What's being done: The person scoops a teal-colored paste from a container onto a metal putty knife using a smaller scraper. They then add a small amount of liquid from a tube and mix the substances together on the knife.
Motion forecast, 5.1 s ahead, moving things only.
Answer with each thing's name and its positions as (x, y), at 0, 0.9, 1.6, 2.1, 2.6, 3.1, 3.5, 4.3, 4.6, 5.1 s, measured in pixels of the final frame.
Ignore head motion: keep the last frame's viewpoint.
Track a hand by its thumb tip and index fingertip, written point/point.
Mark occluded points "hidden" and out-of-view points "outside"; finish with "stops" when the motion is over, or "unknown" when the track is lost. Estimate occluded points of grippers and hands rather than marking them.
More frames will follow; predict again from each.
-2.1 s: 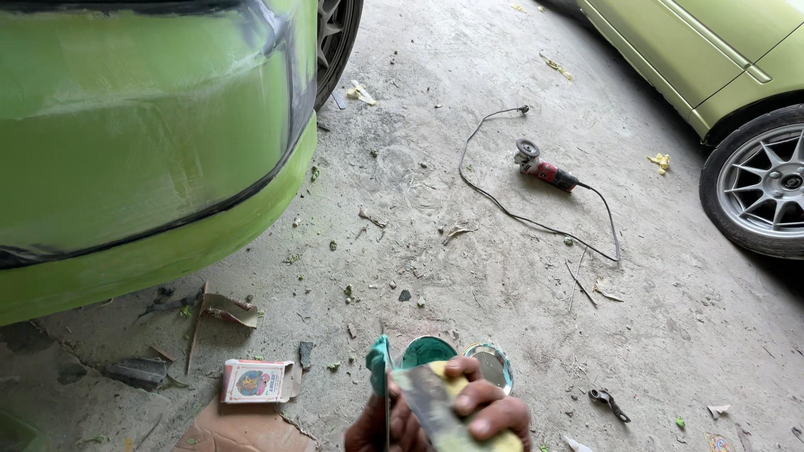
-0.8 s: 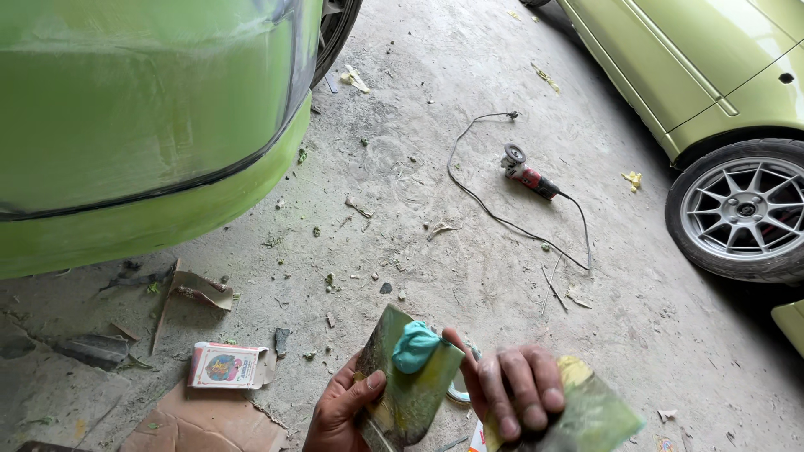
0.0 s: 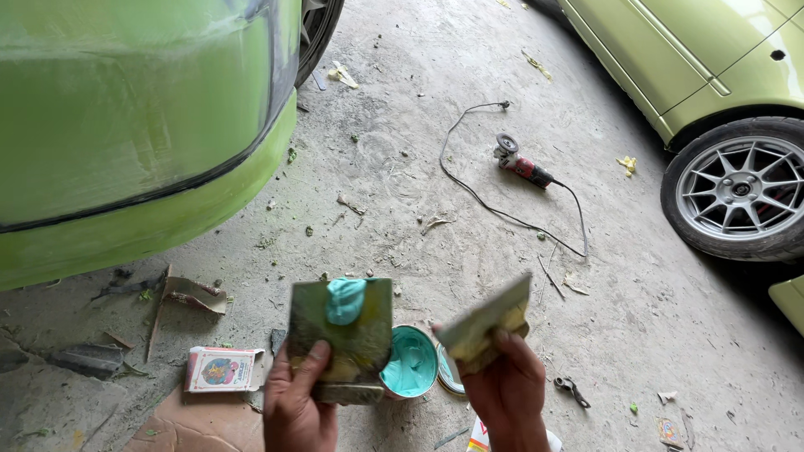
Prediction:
wide metal putty knife with teal paste: (340, 339) (404, 386) (379, 363) (356, 358) (363, 362) (363, 362) (358, 364) (361, 370) (354, 375) (358, 369)
metal scraper with yellowish grip: (487, 324) (467, 294) (488, 320) (473, 329) (480, 331) (478, 323) (465, 334) (450, 352) (459, 354) (463, 347)
left hand: (323, 349)/(315, 320) (377, 396)/(381, 351) (358, 372)/(342, 336) (339, 370)/(319, 330) (345, 372)/(334, 343) (346, 372)/(334, 341) (341, 373)/(328, 342) (344, 375)/(332, 345) (335, 379)/(323, 346) (338, 378)/(331, 347)
right hand: (502, 335)/(496, 310) (475, 308)/(472, 280) (494, 332)/(503, 305) (476, 343)/(478, 325) (486, 346)/(496, 326) (483, 344)/(487, 332) (468, 351)/(469, 334) (449, 366)/(444, 354) (462, 367)/(456, 352) (465, 367)/(463, 346)

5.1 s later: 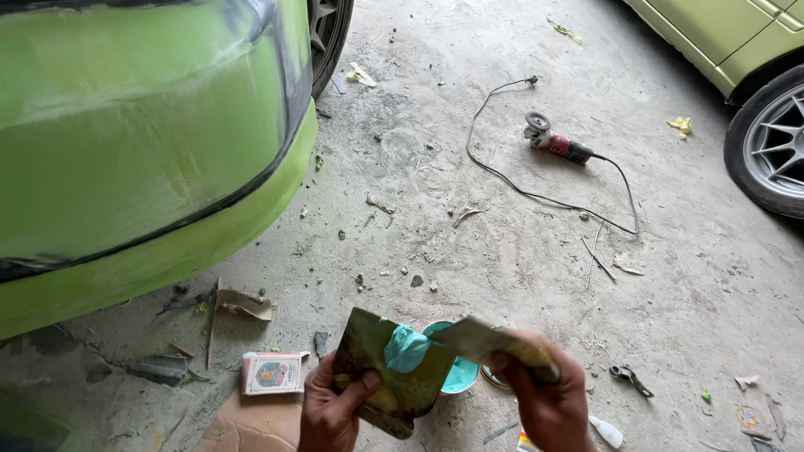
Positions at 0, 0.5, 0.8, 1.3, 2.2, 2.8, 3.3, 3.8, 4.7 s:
wide metal putty knife with teal paste: (392, 370) (389, 363) (438, 366) (455, 389) (413, 373) (372, 344) (402, 353) (426, 362) (426, 379)
metal scraper with yellowish grip: (492, 345) (504, 327) (541, 348) (484, 349) (496, 331) (513, 325) (473, 331) (462, 344) (487, 338)
left hand: (373, 381)/(364, 350) (371, 374)/(363, 344) (426, 375)/(435, 351) (436, 398)/(443, 362) (392, 376)/(388, 344) (365, 357)/(352, 325) (397, 372)/(368, 340) (431, 385)/(415, 341) (412, 385)/(402, 353)
right hand: (496, 365)/(493, 344) (512, 337)/(515, 293) (544, 340)/(497, 312) (482, 334)/(475, 317) (506, 348)/(510, 318) (521, 342)/(527, 323) (477, 332)/(484, 318) (463, 338)/(475, 315) (501, 348)/(484, 352)

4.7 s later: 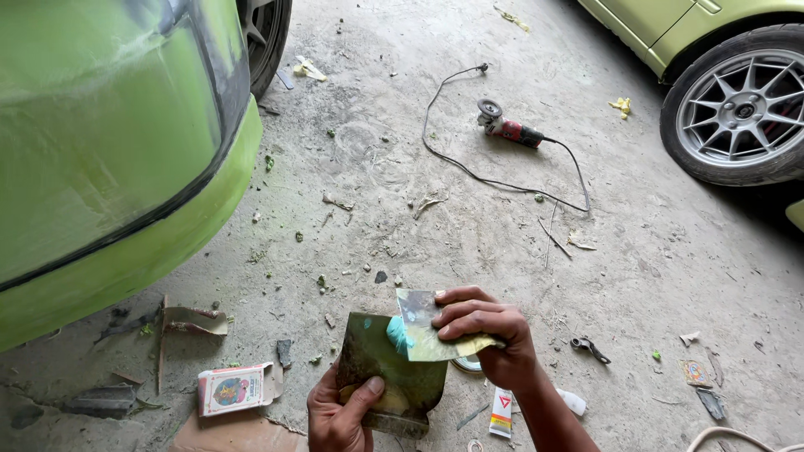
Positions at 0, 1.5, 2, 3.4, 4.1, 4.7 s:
wide metal putty knife with teal paste: (391, 372) (365, 367) (365, 361) (372, 375) (387, 349) (413, 370)
metal scraper with yellowish grip: (442, 325) (470, 333) (472, 324) (458, 351) (496, 335) (481, 343)
left hand: (376, 380)/(365, 349) (349, 376)/(333, 346) (350, 376)/(334, 342) (351, 384)/(335, 351) (370, 363)/(368, 320) (390, 383)/(394, 336)
right hand: (457, 334)/(441, 340) (470, 338)/(458, 330) (479, 336)/(475, 311) (464, 356)/(449, 350) (490, 326)/(472, 283) (459, 336)/(432, 303)

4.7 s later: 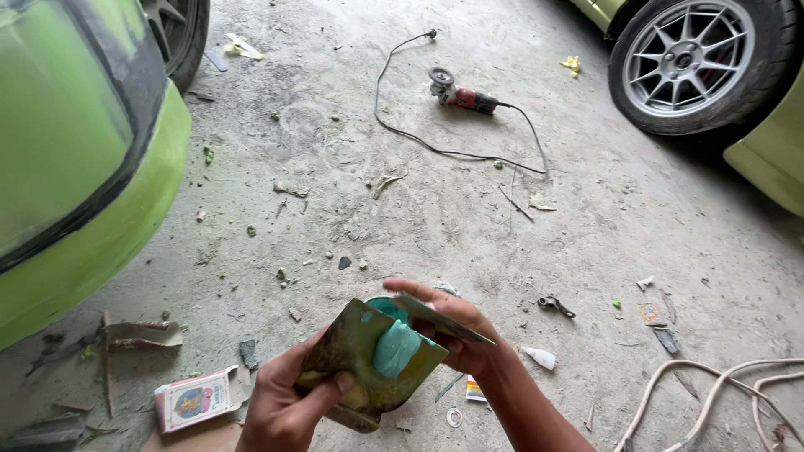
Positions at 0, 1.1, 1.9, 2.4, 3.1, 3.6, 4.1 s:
wide metal putty knife with teal paste: (372, 362) (335, 365) (266, 402) (305, 428) (283, 358) (328, 366) (357, 364)
metal scraper with yellowish grip: (442, 321) (424, 327) (407, 316) (334, 343) (427, 287) (408, 355) (319, 327)
left hand: (349, 380)/(349, 330) (315, 380)/(312, 340) (265, 413)/(281, 381) (317, 405)/(338, 417) (271, 378)/(260, 343) (313, 388)/(294, 357) (347, 381)/(335, 350)
right hand: (419, 318)/(389, 287) (405, 327)/(378, 305) (408, 312)/(406, 280) (337, 335)/(344, 295) (438, 287)/(447, 265) (401, 354)/(380, 353) (399, 320)/(383, 316)

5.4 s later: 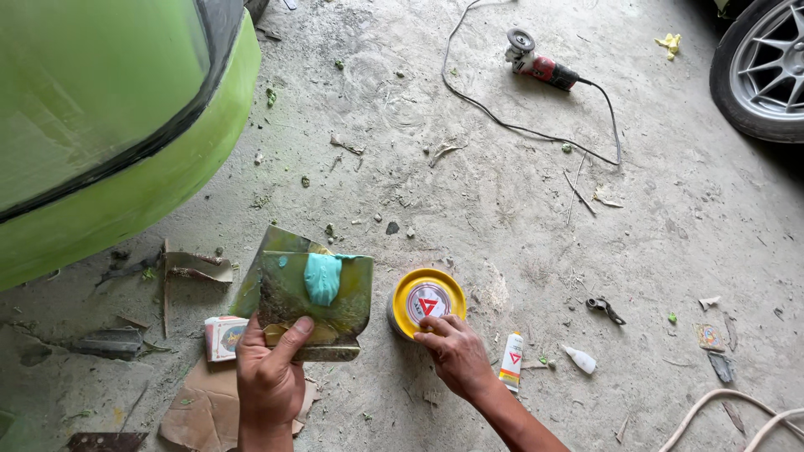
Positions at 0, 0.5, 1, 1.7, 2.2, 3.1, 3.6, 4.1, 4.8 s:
wide metal putty knife with teal paste: (315, 303) (330, 285) (402, 313) (386, 327) (394, 329) (362, 308) stops
metal scraper with yellowish grip: (266, 261) (273, 236) (349, 246) (486, 303) (377, 254) (318, 273) (316, 278) (326, 285) (331, 284)
small white hardener tube with red and yellow label: (511, 360) (511, 360) (511, 360) (511, 360) (511, 360) (485, 322) (414, 302) stops
left hand: (306, 321)/(293, 290) (311, 307)/(298, 261) (374, 333)/(379, 281) (364, 333)/(356, 297) (370, 344)/(370, 292) (352, 321)/(354, 293) (350, 329)/(352, 296) (351, 333)/(344, 288) (355, 332)/(348, 286)

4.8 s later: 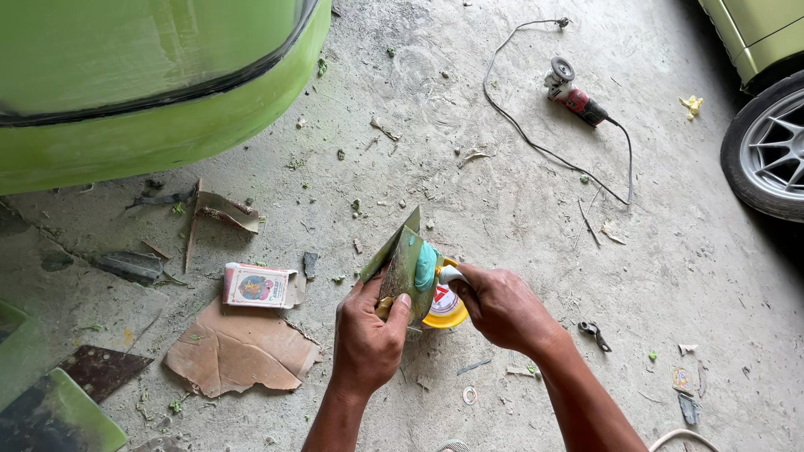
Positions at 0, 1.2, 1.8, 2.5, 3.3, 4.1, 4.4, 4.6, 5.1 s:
wide metal putty knife with teal paste: (410, 276) (453, 309) (404, 300) (409, 277) (426, 285) (410, 292) (417, 305) (423, 308) (391, 291)
metal scraper with yellowish grip: (387, 247) (418, 263) (489, 290) (466, 283) (456, 283) (496, 290) (494, 278) (496, 271) (503, 269)
small white hardener tube with red and yellow label: (452, 276) hidden (572, 303) stops
left hand: (402, 295)/(401, 252) (438, 315)/(450, 294) (386, 302)/(391, 280) (406, 299)/(398, 267) (427, 314)/(414, 262) (412, 306)/(408, 276) (409, 315)/(409, 281) (408, 322)/(407, 288) (376, 302)/(368, 266)
right hand: (449, 284)/(453, 291) (451, 297)/(417, 280) (494, 297)/(480, 285) (473, 281)/(485, 275) (462, 277)/(496, 281) (530, 311)/(497, 304) (502, 287)/(488, 289) (504, 277)/(491, 278) (506, 286)/(501, 265)

